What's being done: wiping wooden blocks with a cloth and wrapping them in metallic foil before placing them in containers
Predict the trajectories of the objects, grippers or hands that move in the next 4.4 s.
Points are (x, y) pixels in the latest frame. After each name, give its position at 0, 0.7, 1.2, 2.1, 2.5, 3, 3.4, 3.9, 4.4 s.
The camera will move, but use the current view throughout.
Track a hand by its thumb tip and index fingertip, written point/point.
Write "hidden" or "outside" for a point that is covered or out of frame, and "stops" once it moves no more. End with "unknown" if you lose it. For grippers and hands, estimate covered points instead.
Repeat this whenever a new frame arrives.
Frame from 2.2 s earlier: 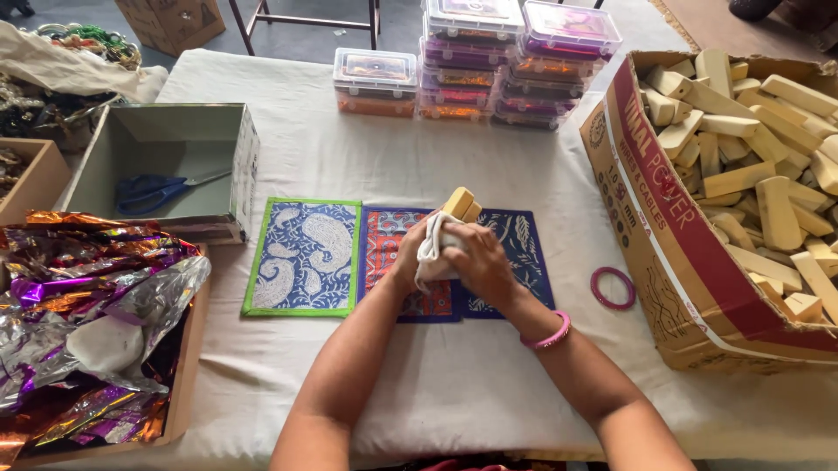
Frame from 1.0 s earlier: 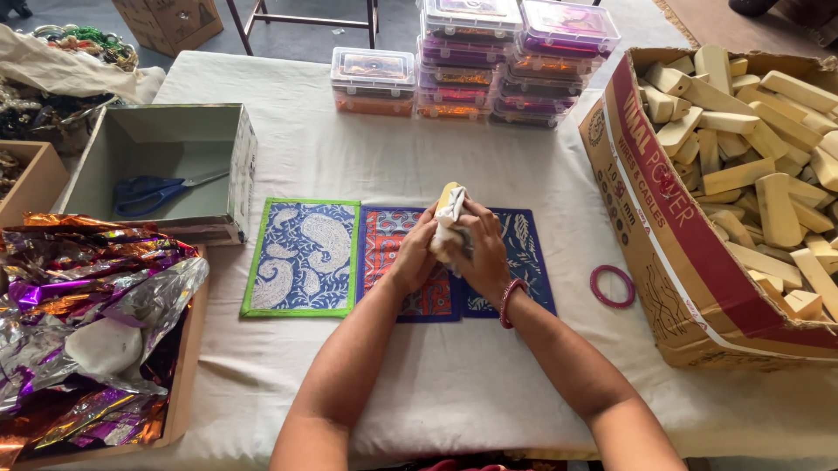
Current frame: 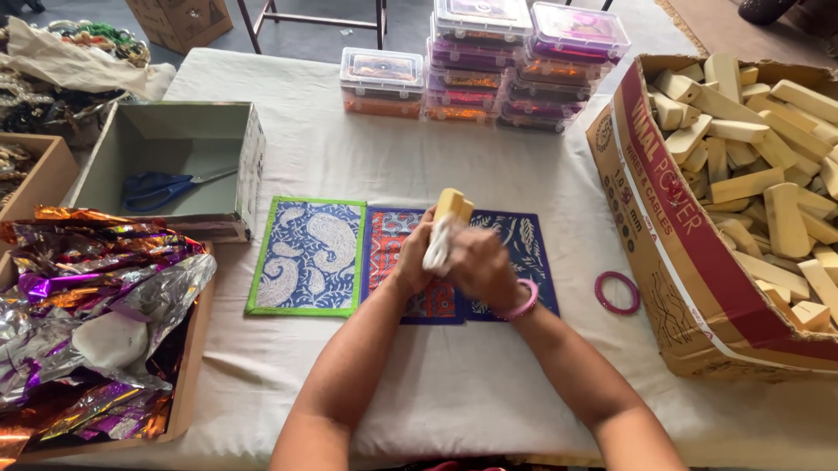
white wiping cloth: (439, 246) (443, 254) (458, 232) (478, 228) (475, 219) (501, 218) (460, 237) (489, 205) (463, 242)
pale wooden block: (446, 211) (433, 220) (466, 210) (465, 254) (460, 247) (465, 228) (450, 213) (460, 216) (472, 212)
pale wooden block: (462, 213) (457, 218) (487, 211) (473, 282) (473, 273) (485, 274) stops
left hand: (440, 222)/(451, 200) (424, 214)/(434, 191) (460, 230)/(455, 193) (480, 249)/(466, 208) (480, 241)/(451, 206) (463, 242)/(461, 211) (436, 217)/(450, 197) (446, 222)/(459, 238) (458, 229)/(467, 211)
right hand: (445, 256)/(450, 253) (452, 267)/(451, 261) (472, 243)/(467, 238) (487, 228)/(478, 217) (487, 231)/(480, 216) (510, 229)/(505, 210) (470, 255)/(463, 236) (496, 224)/(492, 207) (468, 253)/(468, 243)

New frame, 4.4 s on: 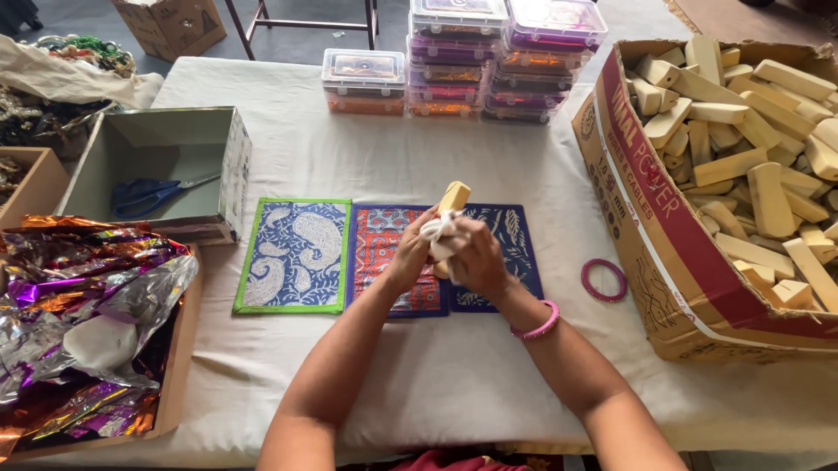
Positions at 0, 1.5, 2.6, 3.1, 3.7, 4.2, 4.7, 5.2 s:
white wiping cloth: (441, 234) (471, 210) (435, 239) (451, 205) (466, 211) (480, 222) (441, 213) (468, 199)
pale wooden block: (452, 204) (419, 227) (409, 230) (400, 235) (409, 227) (416, 230) (412, 220) (409, 210)
pale wooden block: (443, 268) (448, 223) (445, 206) (443, 241) (449, 231) (465, 228) (430, 232) (449, 237)
left hand: (437, 222)/(447, 204) (444, 218)/(455, 216) (436, 228)/(447, 212) (435, 221)/(441, 199) (441, 224)/(448, 210) (457, 238)/(448, 205) (424, 213)/(436, 199) (419, 213)/(410, 188)
right hand: (447, 245)/(445, 235) (473, 218)/(474, 209) (442, 251)/(441, 233) (454, 223)/(456, 203) (469, 207)/(471, 199) (488, 220)/(496, 215) (453, 218)/(451, 188) (470, 229)/(457, 201)

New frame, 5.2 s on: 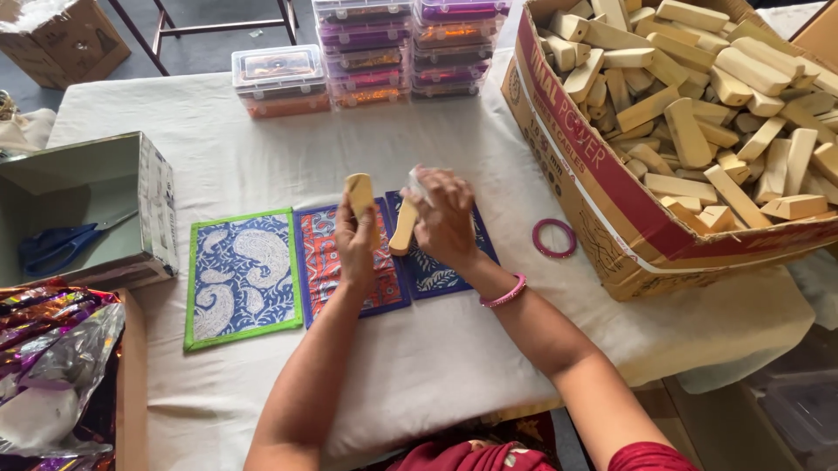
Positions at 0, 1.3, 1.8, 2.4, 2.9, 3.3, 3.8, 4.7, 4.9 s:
white wiping cloth: (418, 186) (463, 187) (490, 199) stops
pale wooden block: (361, 207) (420, 231) (409, 232) (404, 230) (411, 227) stops
pale wooden block: (403, 228) (418, 244) (410, 245) (405, 244) (413, 241) stops
purple and silver foil sheet: (72, 358) (72, 358) (72, 358) (72, 358) (72, 358) (56, 362) (42, 357) (100, 336) (145, 297)
left hand: (370, 208)/(357, 184) (416, 259)/(407, 208) (409, 262)/(396, 196) (397, 261)/(378, 220) outside (35, 378)/(25, 362) (75, 368)/(48, 349) (54, 392)/(29, 372) (50, 406)/(38, 387)
right hand: (423, 216)/(405, 191) (445, 192)/(437, 193) (412, 253)/(409, 213) (411, 252)/(405, 222) (344, 297)/(349, 291) (115, 339)/(97, 340) (88, 344)/(82, 348) (120, 276)/(116, 276) (177, 219)/(163, 213)

